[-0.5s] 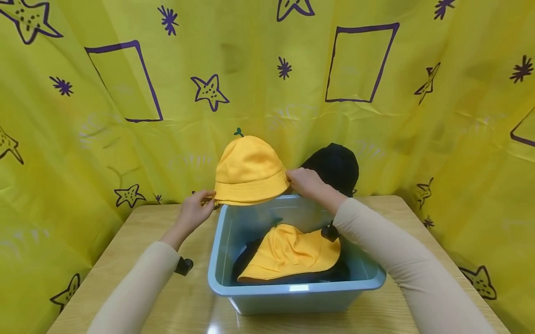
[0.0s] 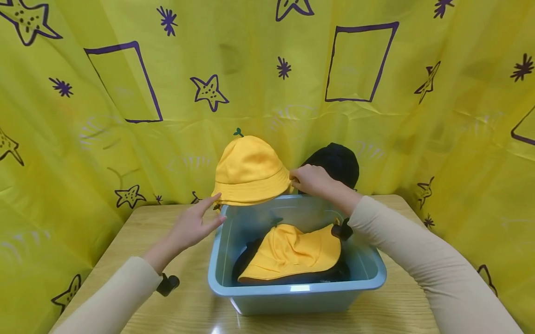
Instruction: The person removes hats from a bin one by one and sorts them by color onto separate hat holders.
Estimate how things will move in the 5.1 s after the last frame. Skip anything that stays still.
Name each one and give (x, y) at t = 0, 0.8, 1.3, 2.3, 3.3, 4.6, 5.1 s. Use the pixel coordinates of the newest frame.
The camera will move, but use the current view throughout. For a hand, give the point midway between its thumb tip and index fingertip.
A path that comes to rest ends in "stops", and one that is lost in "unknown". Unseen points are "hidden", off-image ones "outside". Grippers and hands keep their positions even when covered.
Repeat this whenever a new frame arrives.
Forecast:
yellow bucket hat with green sprout: (291, 252) (291, 252) (291, 252) (291, 248) (285, 219) (266, 198) (264, 169)
left hand: (227, 206) (246, 251) (247, 257) (248, 257) (247, 221) (232, 155) (225, 130)
right hand: (298, 185) (277, 219) (272, 241) (300, 221) (314, 181) (303, 181) (290, 189)

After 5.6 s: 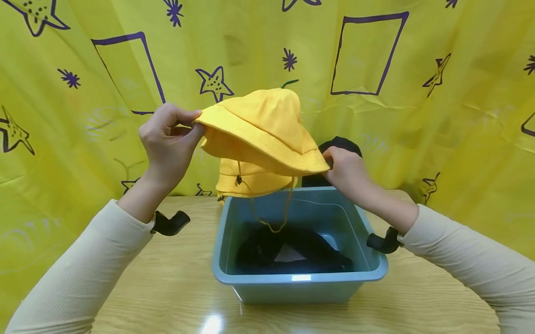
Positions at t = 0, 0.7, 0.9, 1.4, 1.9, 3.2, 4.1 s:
yellow bucket hat with green sprout: (263, 133) (251, 78) (244, 71) (245, 104) (248, 136) (252, 162) (253, 159)
left hand: (205, 116) (182, 100) (180, 98) (198, 127) (209, 156) (220, 186) (226, 191)
right hand: (326, 163) (325, 103) (316, 94) (302, 112) (303, 137) (300, 169) (301, 161)

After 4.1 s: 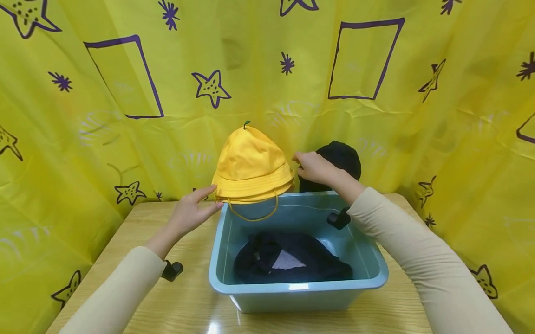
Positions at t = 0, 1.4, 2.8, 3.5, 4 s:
navy baseball cap with white R: (288, 259) (288, 259) (288, 254) (288, 222) (282, 208)
left hand: (223, 196) (240, 255) (240, 255) (241, 253) (268, 198)
right hand: (299, 165) (261, 221) (272, 234) (299, 191) (300, 176)

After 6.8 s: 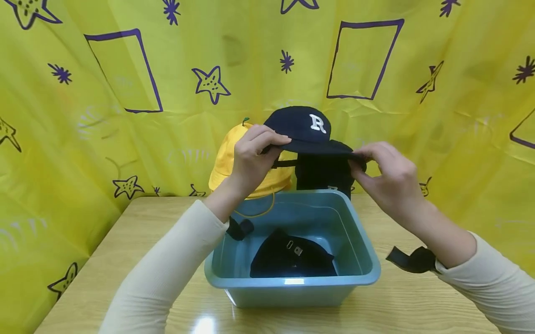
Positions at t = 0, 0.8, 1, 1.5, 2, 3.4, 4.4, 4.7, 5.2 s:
navy baseball cap with white R: (304, 132) (337, 106) (340, 109) (335, 134) (333, 155) (328, 162) stops
left hand: (292, 142) (323, 134) (327, 133) (325, 157) (326, 178) (313, 186) (240, 249) (236, 252) (235, 252)
right hand: (357, 160) (369, 140) (369, 142) (363, 163) (359, 184) (344, 190) (313, 193) (295, 199) (280, 210)

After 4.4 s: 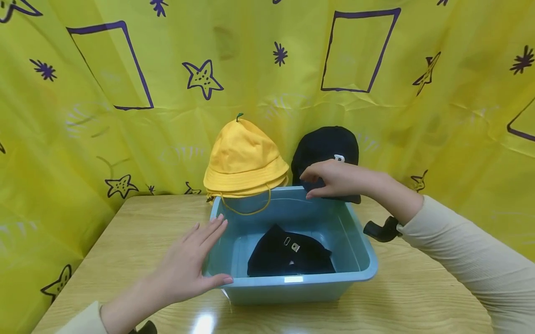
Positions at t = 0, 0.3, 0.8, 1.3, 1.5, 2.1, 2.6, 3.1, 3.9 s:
black baseball cap with gothic R: (289, 253) (289, 253) (289, 253) (289, 253) (289, 253) (292, 256) (291, 255) (284, 246) (258, 227)
left hand: (236, 249) (232, 252) (232, 252) (231, 252) (231, 252) (230, 252) (229, 251) (229, 250) (241, 203)
right hand: (310, 190) (292, 197) (276, 208) (270, 228) (272, 234) (286, 242) (283, 238) (283, 223) (279, 197)

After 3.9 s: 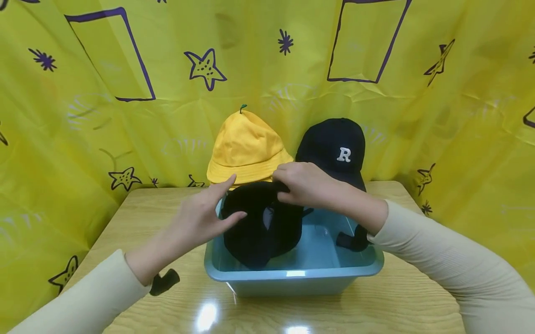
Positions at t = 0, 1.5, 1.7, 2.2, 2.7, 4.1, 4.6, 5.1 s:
black baseball cap with gothic R: (263, 223) (277, 196) (298, 181) (318, 139) (317, 127) (317, 125) (349, 73) (354, 77)
left hand: (245, 198) (251, 157) (254, 150) (280, 158) (255, 138) (317, 144) (345, 121) (334, 114)
right hand: (284, 192) (341, 175) (355, 169) (381, 155) (380, 158) (382, 140) (420, 108) (393, 115)

